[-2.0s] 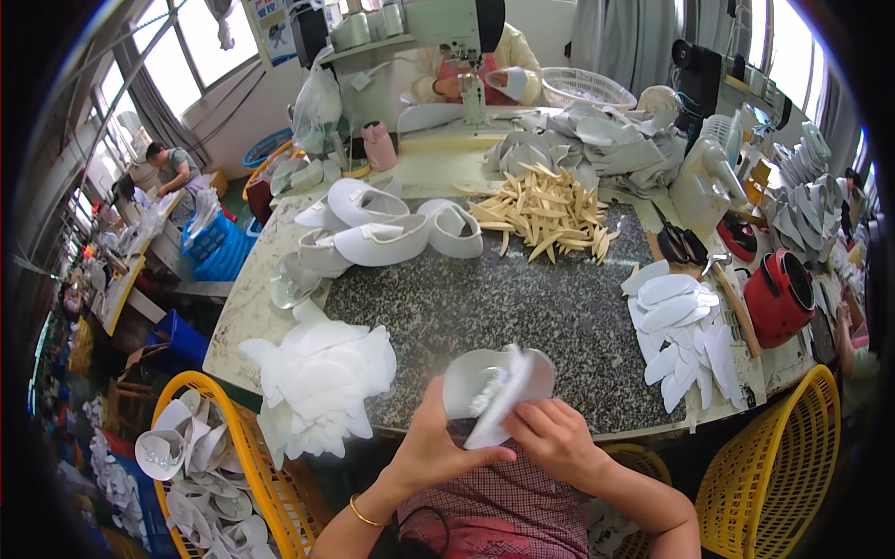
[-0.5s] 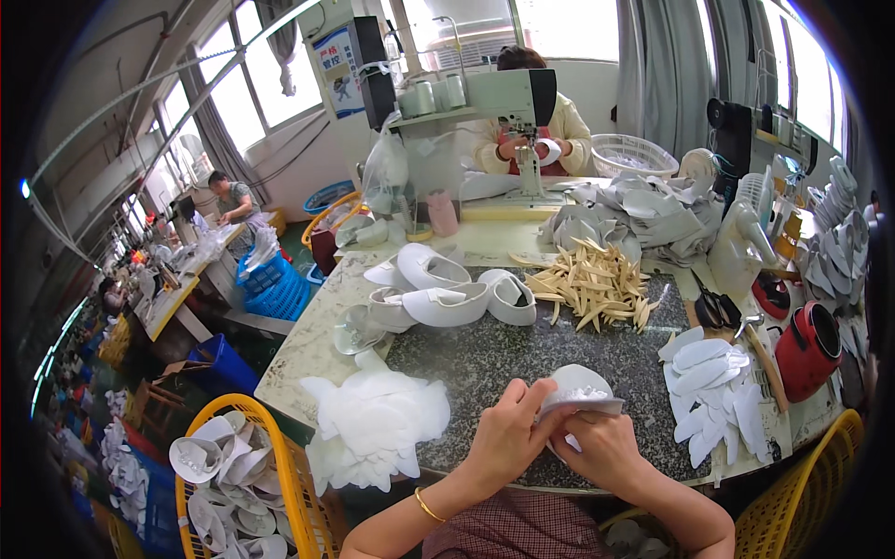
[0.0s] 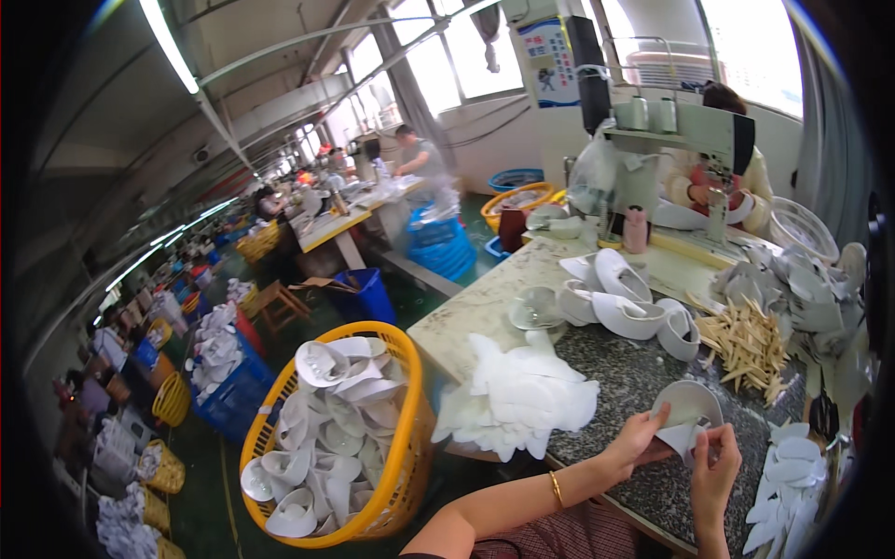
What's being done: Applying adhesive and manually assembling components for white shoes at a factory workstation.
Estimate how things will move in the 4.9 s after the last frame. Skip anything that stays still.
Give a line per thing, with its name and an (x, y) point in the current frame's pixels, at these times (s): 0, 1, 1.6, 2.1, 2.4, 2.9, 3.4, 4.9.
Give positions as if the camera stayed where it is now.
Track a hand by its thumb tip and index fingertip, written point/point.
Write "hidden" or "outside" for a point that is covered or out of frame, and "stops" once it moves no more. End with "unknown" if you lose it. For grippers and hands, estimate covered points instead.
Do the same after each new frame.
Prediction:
white shoe upper with beaded trim: (688, 416) (681, 439) (696, 427) (695, 438) (704, 433) (710, 432) (689, 435) (677, 425)
left hand: (666, 400)/(674, 417) (666, 405)/(677, 415) (677, 416)/(681, 426) (664, 421)/(678, 440) (673, 415)/(681, 419) (666, 433)/(661, 439) (651, 417)/(659, 423) (635, 417)/(656, 409)
right hand: (704, 430)/(703, 443) (713, 430)/(693, 440) (737, 414)/(732, 416) (737, 429)/(713, 436) (740, 434)/(733, 435) (742, 422)/(744, 419) (722, 427)/(720, 431) (710, 447)/(694, 435)

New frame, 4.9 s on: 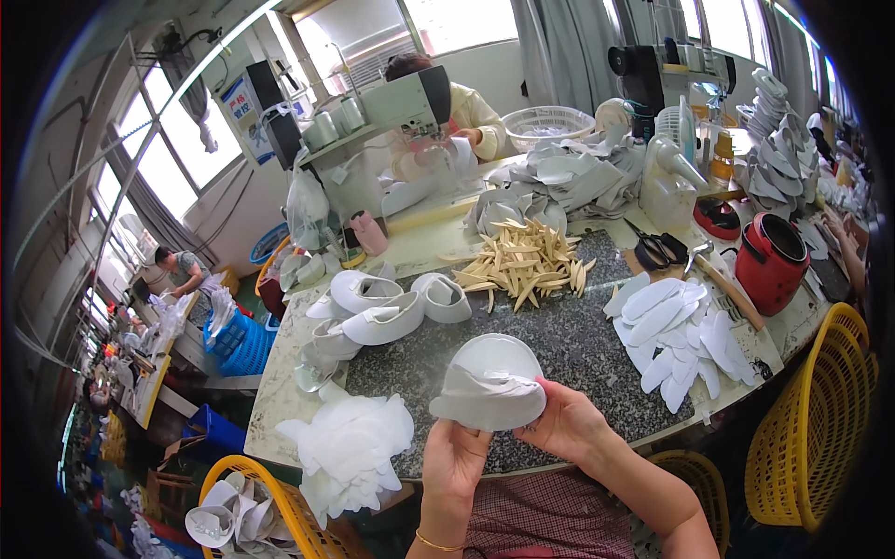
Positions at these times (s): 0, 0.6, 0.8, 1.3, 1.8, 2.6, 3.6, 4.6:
white shoe upper with beaded trim: (491, 384) (460, 391) (475, 389) (450, 379) (378, 386) (485, 428) (465, 431) (471, 436)
white heel stiffener strip: hidden hidden hidden (500, 431) (562, 412) (572, 404) stops
left hand: (445, 406)/(460, 385) (468, 423)/(464, 423) (436, 405)/(445, 406) (397, 373)/(420, 365) (319, 378)/(342, 367) (437, 430)/(479, 410) (447, 432)/(451, 404) (474, 445)/(431, 428)
right hand: (542, 376)/(514, 380) (486, 423)/(502, 422) (498, 423)/(504, 430) (531, 451)/(530, 461) (597, 402)/(603, 409) (519, 355)/(510, 360) (487, 402)/(491, 402) (461, 394)/(462, 393)

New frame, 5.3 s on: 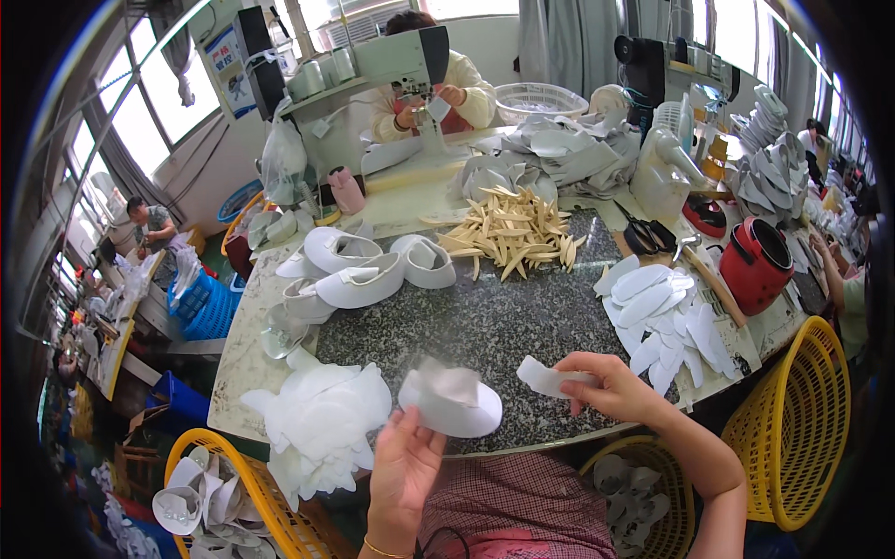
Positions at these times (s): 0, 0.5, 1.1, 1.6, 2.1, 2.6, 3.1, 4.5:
white shoe upper with beaded trim: (450, 401) (486, 409) (482, 410) (485, 410) (466, 396) (457, 388) (494, 429) (474, 444)
white heel stiffener strip: (554, 379) (493, 438) (488, 430) (489, 429) (470, 415) (462, 404) (509, 444) (492, 480)
left hand: (399, 406)/(410, 394) (470, 439)/(476, 415) (463, 432)/(476, 408) (460, 441)/(480, 408) (449, 417)/(451, 396) (439, 397)/(446, 382) (506, 465)/(503, 443) (488, 506)/(479, 491)
right hand: (562, 387)/(552, 377) (501, 447)/(478, 421) (503, 444)/(524, 405) (503, 440)/(521, 397) (514, 413)/(523, 399) (503, 410)/(516, 400) (536, 436)/(522, 397) (509, 468)/(506, 442)

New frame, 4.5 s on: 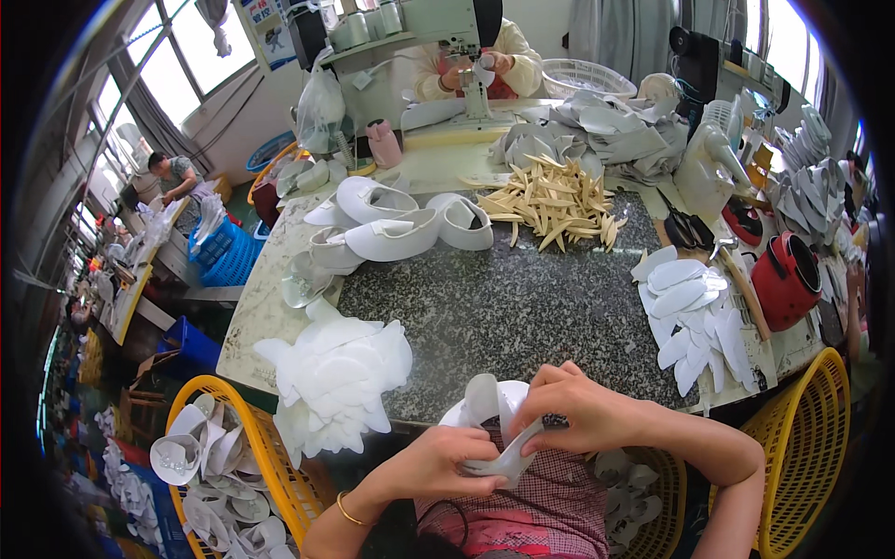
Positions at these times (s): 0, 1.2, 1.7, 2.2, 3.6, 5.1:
white shoe upper with beaded trim: (492, 419) (551, 460) (556, 465) (550, 416) (506, 346) (532, 376)
white heel stiffener strip: (506, 460) (547, 473) (557, 449) (535, 413) hidden hidden
left hand: (497, 486)/(489, 470) (519, 483)/(529, 469) (529, 448)/(526, 434) (525, 397)/(522, 370) (553, 420)/(541, 393) (511, 435)/(524, 402)
right hand: (525, 449)/(525, 421) (567, 466)/(549, 457) (597, 467)/(585, 459) (598, 423)/(583, 414) (549, 354)/(565, 360) (561, 433)/(554, 420)

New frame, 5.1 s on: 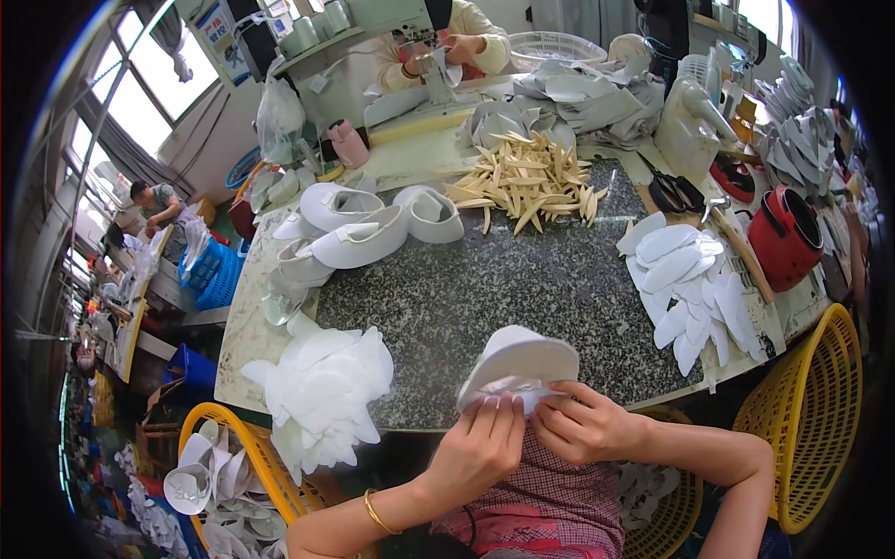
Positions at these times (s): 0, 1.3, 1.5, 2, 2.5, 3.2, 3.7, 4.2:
white shoe upper with beaded trim: (517, 372) (514, 379) (512, 386) (520, 389) (529, 375) (527, 379) (493, 358) (512, 454)
left hand: (502, 436)/(511, 400) (506, 410)/(499, 403) (509, 417)/(504, 409) (518, 430)/(516, 408) (509, 438)/(514, 421) (503, 442)/(514, 422) (486, 427)/(489, 415) (504, 451)/(512, 437)
right hand: (555, 428)/(545, 416) (558, 428)/(554, 418) (560, 425)/(554, 413) (567, 421)/(557, 400) (544, 394)/(553, 394) (550, 421)/(542, 403) (510, 430)/(515, 416) (526, 451)/(519, 443)

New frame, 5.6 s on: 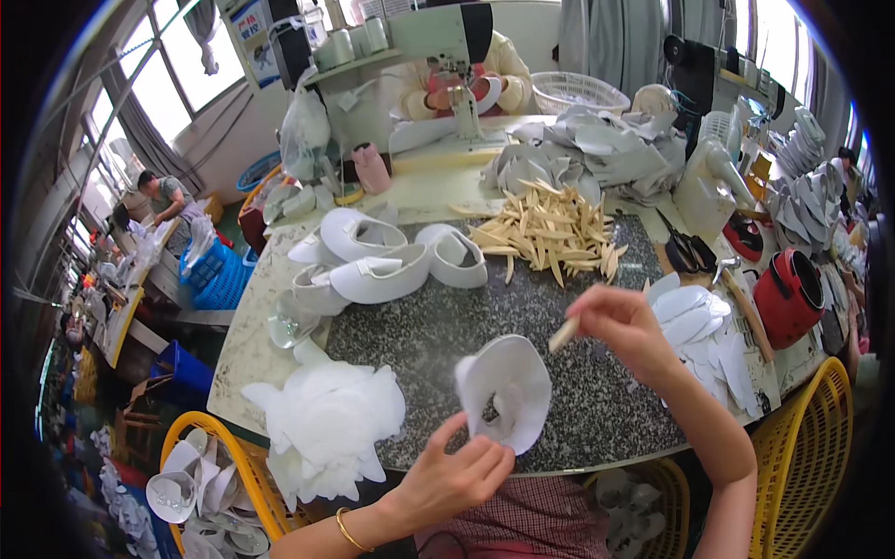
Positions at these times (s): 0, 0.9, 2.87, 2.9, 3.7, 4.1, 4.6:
white shoe upper with beaded trim: (503, 393) (503, 435) (439, 424) (439, 425) (469, 449) (472, 464) (488, 428)
tan tapered foam strip: (564, 334) (490, 454) (593, 432) (595, 417) stops
left hand: (491, 460)/(497, 455) (505, 498)/(502, 481) (441, 441)/(451, 417) (442, 442)/(453, 416) (453, 448)/(446, 426) (471, 445)/(472, 423) (468, 435)/(478, 412)
right hand: (578, 321)/(565, 317) (529, 453)/(527, 447) (558, 426)/(551, 407) (565, 411)/(556, 385) (501, 437)/(500, 429) (516, 432)/(529, 419) (522, 467)/(503, 446)

